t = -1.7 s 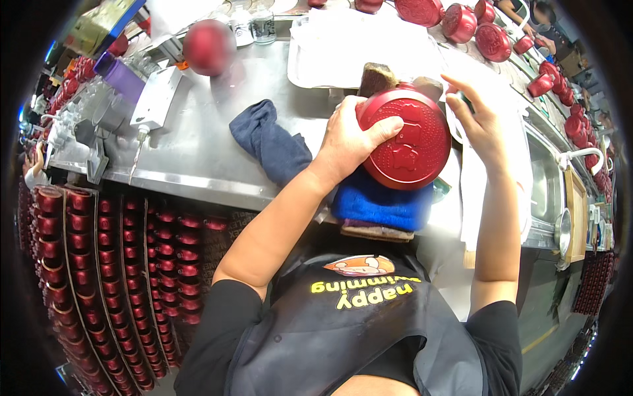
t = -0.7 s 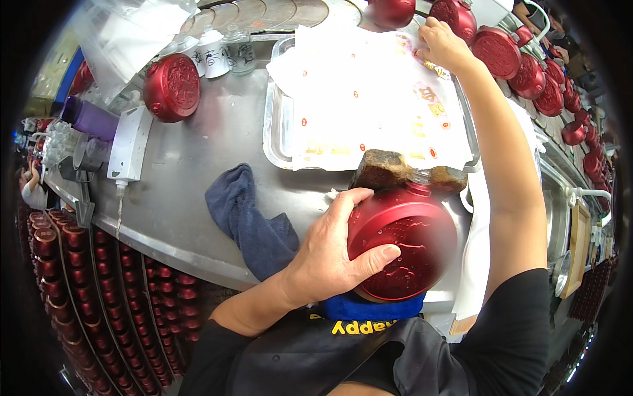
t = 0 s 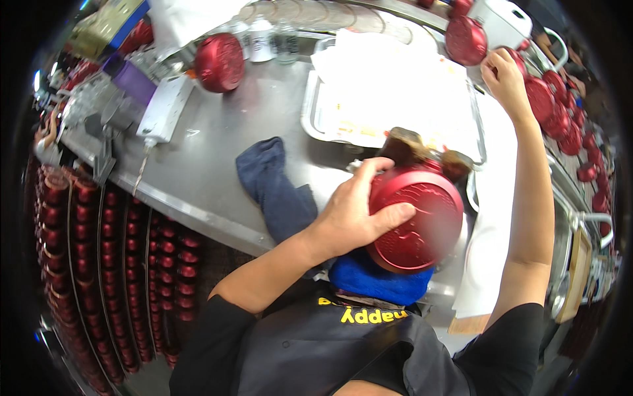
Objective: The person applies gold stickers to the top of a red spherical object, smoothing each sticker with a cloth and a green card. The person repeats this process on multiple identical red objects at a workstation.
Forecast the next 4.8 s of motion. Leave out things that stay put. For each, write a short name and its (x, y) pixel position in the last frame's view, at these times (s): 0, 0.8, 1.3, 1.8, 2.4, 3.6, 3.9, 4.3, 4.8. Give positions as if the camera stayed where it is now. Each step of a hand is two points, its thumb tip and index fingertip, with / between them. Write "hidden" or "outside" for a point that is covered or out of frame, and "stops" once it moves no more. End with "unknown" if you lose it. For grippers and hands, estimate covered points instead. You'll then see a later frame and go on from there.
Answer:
gold character sticker: hidden (459, 75) (494, 153) (529, 175) (409, 202) (406, 202) (406, 205) (405, 203) (407, 200)
left hand: (413, 212)/(386, 161) (409, 215)/(390, 167) (393, 180)/(384, 153) (395, 173)/(388, 149) (398, 220)/(372, 150) (395, 221)/(366, 152) (401, 210)/(364, 143) (399, 210)/(366, 144) (400, 205)/(369, 145)
right hand: (484, 66)/(485, 65) (464, 52)/(466, 50) (498, 141)/(503, 142) (529, 183)/(531, 182) (422, 175)/(431, 174) (416, 176)/(428, 172) (422, 181)/(430, 176) (422, 174)/(428, 172) (436, 166)/(442, 162)

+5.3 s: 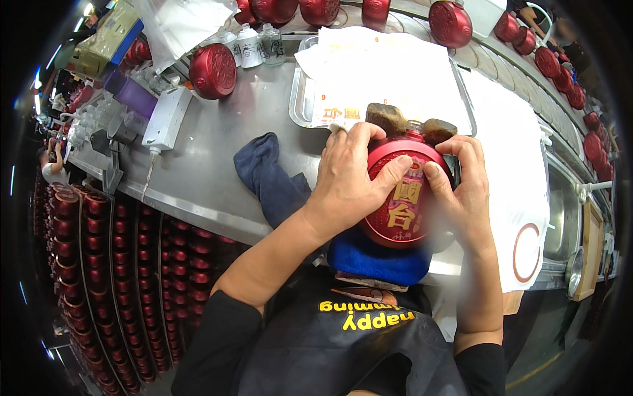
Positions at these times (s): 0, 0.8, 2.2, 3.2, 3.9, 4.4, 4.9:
green scraper card: hidden hidden hidden (406, 260) (461, 233) (450, 223) (463, 204)
left hand: (408, 166)/(380, 134) (402, 155)/(381, 140) (378, 255)/(382, 203) (371, 254)/(384, 208) (385, 234)/(403, 203) (398, 221)/(382, 144) (383, 173)/(379, 139)
right hand: (425, 164)/(442, 150) (415, 165)/(442, 152) (420, 242)/(427, 231) (423, 263)/(424, 258) (457, 237)/(463, 228) (443, 230)/(450, 219) (464, 193)/(465, 186)

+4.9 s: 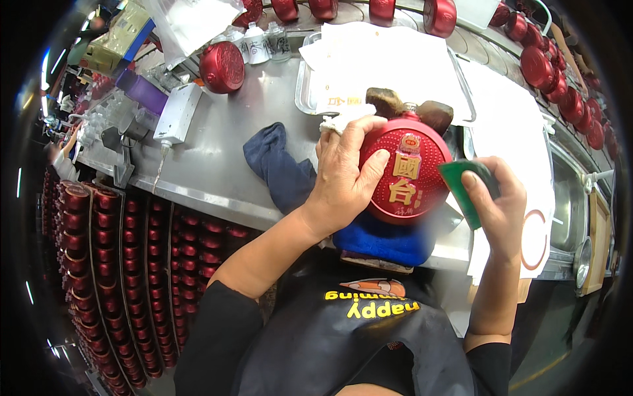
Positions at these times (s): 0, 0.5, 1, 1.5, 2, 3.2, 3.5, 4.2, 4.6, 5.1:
gold character sticker: (405, 175) (406, 178) (405, 180) (404, 182) (404, 189) (501, 134) (519, 129) (548, 161) (561, 180) (448, 181)
green scraper card: (467, 188) (454, 159) (462, 157) (456, 158) (449, 218) stops
left hand: (385, 155)/(380, 122) (394, 149)/(399, 132) (404, 148)/(410, 130) (409, 149)/(408, 132) (415, 148)/(415, 133) (379, 164)/(362, 130) (375, 161)/(363, 130) (361, 157)/(353, 127) (360, 152)/(358, 127) (365, 159)/(354, 131)
right hand: (464, 172)/(466, 167) (447, 139)/(448, 133) (454, 137)/(452, 131) (450, 140)/(451, 131) (446, 157)/(433, 134) (504, 125)/(507, 124) (531, 122)/(534, 122) (547, 221)/(551, 227) (569, 177)/(571, 178) (475, 164)/(484, 160)

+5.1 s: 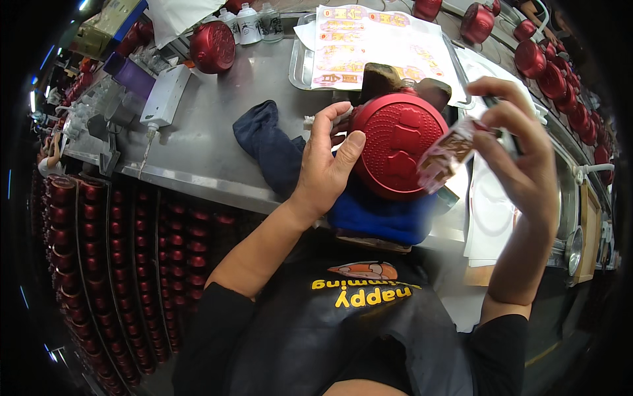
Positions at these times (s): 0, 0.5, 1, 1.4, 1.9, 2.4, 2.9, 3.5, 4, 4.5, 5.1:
gold character sticker: (447, 155) (407, 150) (425, 120) (439, 107) (450, 119) (460, 125) (442, 134) (434, 108) (458, 130) (456, 151) (493, 127)
left hand: (363, 133)/(349, 107) (399, 174)/(361, 105) (425, 122)/(421, 113) (432, 115)/(425, 101) (442, 122)/(437, 111) (449, 125)/(449, 114) (444, 118)/(439, 108) (432, 91)/(424, 83) (453, 129)/(450, 118) (454, 160)/(454, 144) (384, 154)/(378, 131)
right hand: (475, 138)/(483, 135) (428, 126)/(431, 117) (428, 156)/(430, 108) (410, 163)/(418, 147) (419, 167)/(424, 154) (416, 176)/(419, 157) (432, 180)/(433, 153) (424, 175)/(431, 164) (461, 161)/(470, 115) (461, 152)/(469, 146) (500, 109)/(504, 110)

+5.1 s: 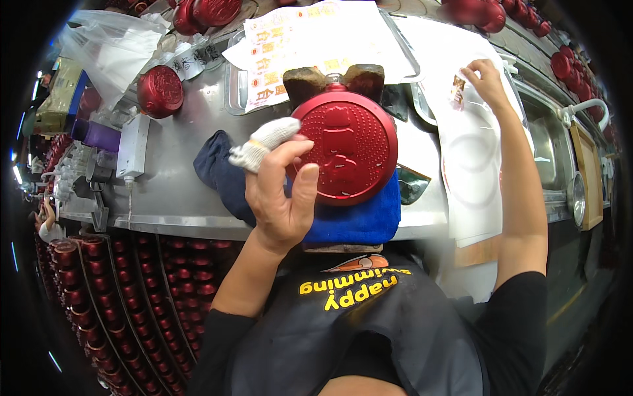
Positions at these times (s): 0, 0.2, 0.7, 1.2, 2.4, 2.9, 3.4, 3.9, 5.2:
gold character sticker: (458, 91) (458, 90) (439, 122) (347, 146) (349, 153) (348, 153) (348, 155) (345, 153) (347, 158)
left hand: (316, 164)/(306, 142) (297, 149)/(275, 120) (309, 139)/(296, 115) (351, 169)/(286, 119) (344, 172)/(288, 125) (349, 177)/(289, 124) (350, 179)/(289, 125) (336, 159)/(290, 119) unknown
right hand: (461, 70)/(466, 70) (459, 72)/(463, 69) (477, 102)/(480, 101) (355, 108)/(363, 103) (350, 113)/(357, 104) (350, 116)/(357, 106) (350, 117)/(359, 106) (373, 100)/(369, 86) (367, 157)/(345, 124)

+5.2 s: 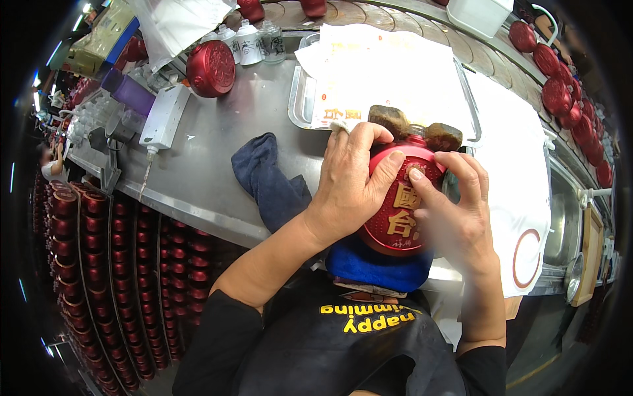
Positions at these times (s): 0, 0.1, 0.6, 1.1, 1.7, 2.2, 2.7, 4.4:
right hand: (420, 210)/(415, 177) (422, 208)/(416, 175) (427, 208)/(427, 172) (428, 210)/(426, 174) (425, 210)/(424, 174) (424, 246)/(426, 212) (421, 260)/(422, 229) (444, 194)/(451, 175)

